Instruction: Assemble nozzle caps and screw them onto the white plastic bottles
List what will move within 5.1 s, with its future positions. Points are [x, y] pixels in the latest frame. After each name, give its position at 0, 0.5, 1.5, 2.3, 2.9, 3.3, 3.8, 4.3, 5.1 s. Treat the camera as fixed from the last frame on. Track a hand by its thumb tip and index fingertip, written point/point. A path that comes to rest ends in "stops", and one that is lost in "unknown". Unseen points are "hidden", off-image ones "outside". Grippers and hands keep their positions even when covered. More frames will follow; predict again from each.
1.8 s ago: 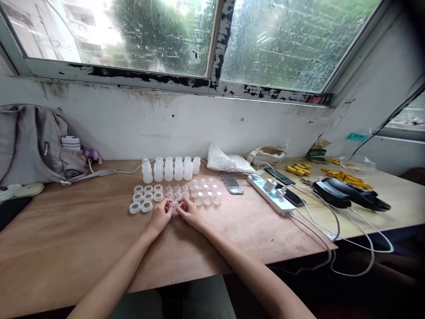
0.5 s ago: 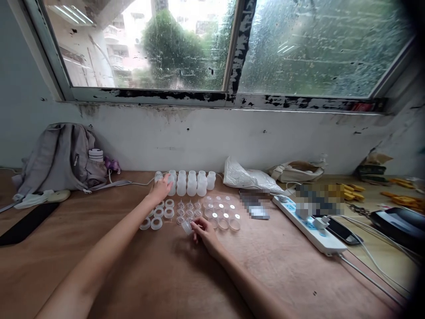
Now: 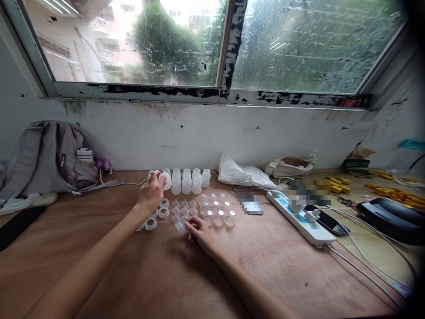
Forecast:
white plastic bottle: [163, 181] [169, 233] [172, 230] [170, 232] [171, 234] [173, 233] [178, 244] [183, 244] [180, 237]
screw ring with clear nozzle: [181, 227] [185, 227] [188, 223] [187, 227] [186, 230] [187, 227] [193, 235] [198, 233] [194, 231]
left hand: [165, 184]/[166, 183] [169, 227]/[171, 226] [176, 236]/[176, 224] [175, 239]/[176, 226] [175, 241]/[177, 226] [176, 244]/[178, 225] [183, 250]/[186, 243] [189, 256]/[192, 241] [181, 246]/[183, 226]
right hand: [186, 223]/[187, 225] [190, 221]/[190, 224] [196, 218]/[195, 218] [192, 220]/[201, 230] [187, 229]/[186, 220] [187, 228]/[185, 223] [190, 227]/[187, 224] [191, 230]/[192, 233] [187, 231]/[188, 229]

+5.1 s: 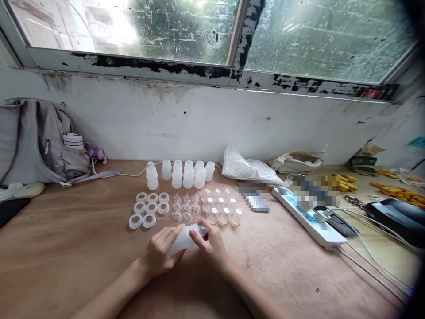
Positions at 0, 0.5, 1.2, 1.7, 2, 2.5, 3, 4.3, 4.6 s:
white plastic bottle: [183, 239] [172, 227] [172, 227] [173, 239] [173, 244] [178, 255] [180, 258] [162, 176] [163, 177]
screw ring with clear nozzle: [198, 232] [185, 219] [186, 220] [191, 237] [191, 241] [197, 252] [198, 253] hidden hidden
clear dome cap: [211, 217] [210, 216] [203, 213] [201, 235] [201, 241] [207, 252] [206, 252] [163, 162] [163, 163]
left hand: [183, 248]/[186, 226] [172, 233]/[173, 216] [171, 234]/[173, 216] [174, 250]/[181, 228] [172, 254]/[180, 234] [176, 266]/[186, 243] [177, 268]/[186, 243] [149, 212]/[147, 209] [150, 211]/[144, 213]
right hand: [191, 232]/[192, 228] [214, 212]/[211, 210] [211, 210]/[208, 207] [199, 221]/[194, 230] [198, 224]/[187, 233] [198, 223]/[194, 240] [194, 228]/[193, 243] [159, 163]/[161, 157] [160, 167]/[162, 160]

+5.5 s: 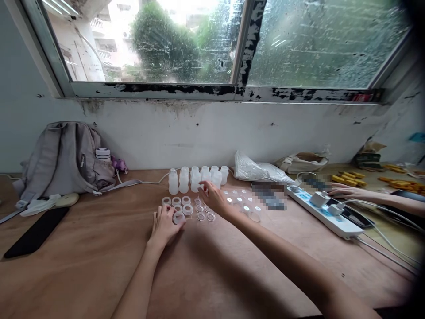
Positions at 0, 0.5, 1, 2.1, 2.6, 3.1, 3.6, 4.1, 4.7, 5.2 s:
white screw ring: [178, 218] [204, 224] [211, 217] [215, 221] [215, 222] [214, 225] [215, 228] [216, 229] [215, 226] [215, 230]
clear silicone nozzle: [211, 216] [210, 216] [217, 217] [214, 221] [214, 221] [213, 224] [213, 228] [215, 229] [213, 226] [213, 229]
left hand: [184, 220]/[178, 212] [207, 231]/[206, 217] [216, 221]/[209, 211] [217, 229]/[214, 214] [215, 225]/[213, 217] [214, 229]/[214, 222] [214, 231]/[215, 226] [216, 226]/[216, 226] [214, 222]/[213, 224] [213, 225]/[212, 228]
right hand: [200, 188]/[198, 184] [217, 219]/[213, 215] [225, 218]/[220, 215] [220, 218]/[214, 215] [217, 227]/[214, 218] [221, 230]/[215, 222] [220, 231]/[220, 229] [218, 225]/[220, 228] [217, 222]/[212, 222] [216, 224]/[218, 231]

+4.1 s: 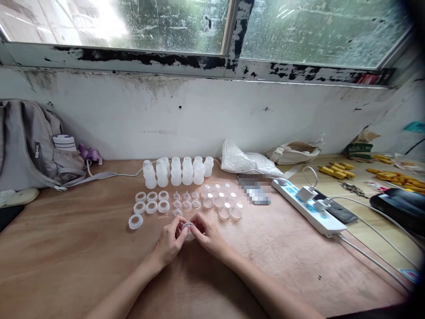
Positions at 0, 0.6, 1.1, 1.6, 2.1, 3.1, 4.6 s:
white screw ring: [189, 230] [187, 227] [187, 231] [187, 230] [189, 228] [187, 230] [177, 229]
left hand: [188, 228]/[189, 227] [186, 223]/[186, 225] [185, 226]/[185, 229] [186, 225]/[185, 229] [188, 222]/[188, 224] [185, 232]/[186, 226] [176, 225]/[175, 225]
right hand: [190, 226]/[192, 229] [189, 223]/[184, 222] [188, 225]/[190, 232] [188, 226]/[187, 229] [190, 221]/[189, 224] [192, 230]/[190, 228] [187, 225]/[187, 215]

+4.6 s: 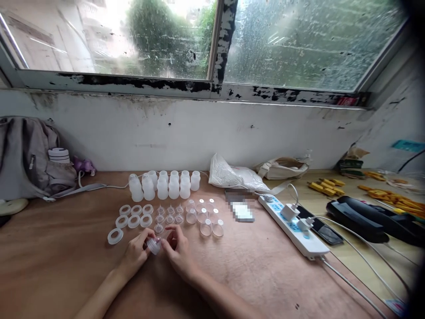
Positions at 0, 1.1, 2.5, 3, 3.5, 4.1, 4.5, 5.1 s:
white screw ring: [153, 246] [169, 242] [178, 224] [178, 227] [176, 234] [175, 236] [177, 239] [177, 240]
clear silicone nozzle: [158, 242] [175, 240] [183, 224] [183, 225] [182, 231] [181, 235] stops
white plastic bottle: [162, 187] [162, 187] [165, 235] [162, 242] [159, 242] [159, 244] [160, 246] [163, 256]
left hand: [154, 242]/[154, 241] [149, 223]/[155, 214] [164, 242]/[162, 221] [160, 246]/[164, 231] [159, 244]/[163, 234] [158, 245]/[162, 236] [159, 250]/[162, 238] [163, 254]/[171, 249]
right hand: [162, 242]/[164, 232] [177, 235]/[176, 241] [189, 220]/[188, 224] [188, 220]/[187, 224] [185, 228]/[185, 229] [183, 233]/[185, 232] [183, 230]/[191, 240] [178, 238]/[177, 228]

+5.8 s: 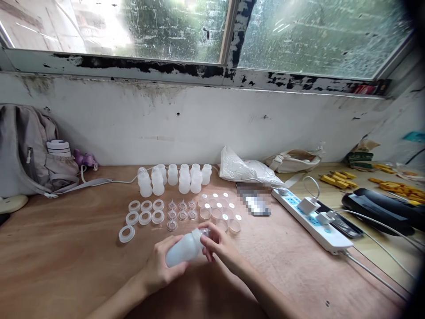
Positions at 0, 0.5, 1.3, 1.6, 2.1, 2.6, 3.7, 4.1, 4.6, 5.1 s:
white screw ring: [200, 238] [203, 235] [209, 220] [202, 219] [183, 222] [190, 231] [198, 250] [201, 263] [200, 252] [181, 174]
clear silicone nozzle: [206, 233] [207, 230] [211, 215] [206, 215] [188, 217] [197, 228] [206, 249] [208, 263] [208, 250] hidden
white plastic bottle: [183, 251] [187, 261] [201, 239] [193, 232] [170, 235] [173, 241] [178, 254] [180, 266] [180, 259] [170, 185]
clear dome cap: [222, 224] [222, 224] hidden hidden [219, 224] [201, 225] [208, 249] [209, 261] [210, 250] [185, 169]
left hand: [187, 262]/[191, 243] [194, 273]/[200, 261] [210, 258]/[208, 245] [199, 242]/[192, 222] [176, 242]/[170, 228] [176, 249]/[177, 233] [180, 266]/[183, 243] [183, 278]/[186, 254] [182, 269]/[182, 246] [162, 232]/[163, 215]
right hand: [199, 237]/[198, 234] [194, 237]/[194, 232] [199, 220]/[198, 211] [197, 218]/[197, 209] [220, 223]/[216, 218] [209, 223]/[208, 218] [204, 226]/[199, 240] [201, 243]/[192, 249] [205, 232]/[199, 233] [178, 172]/[183, 167]

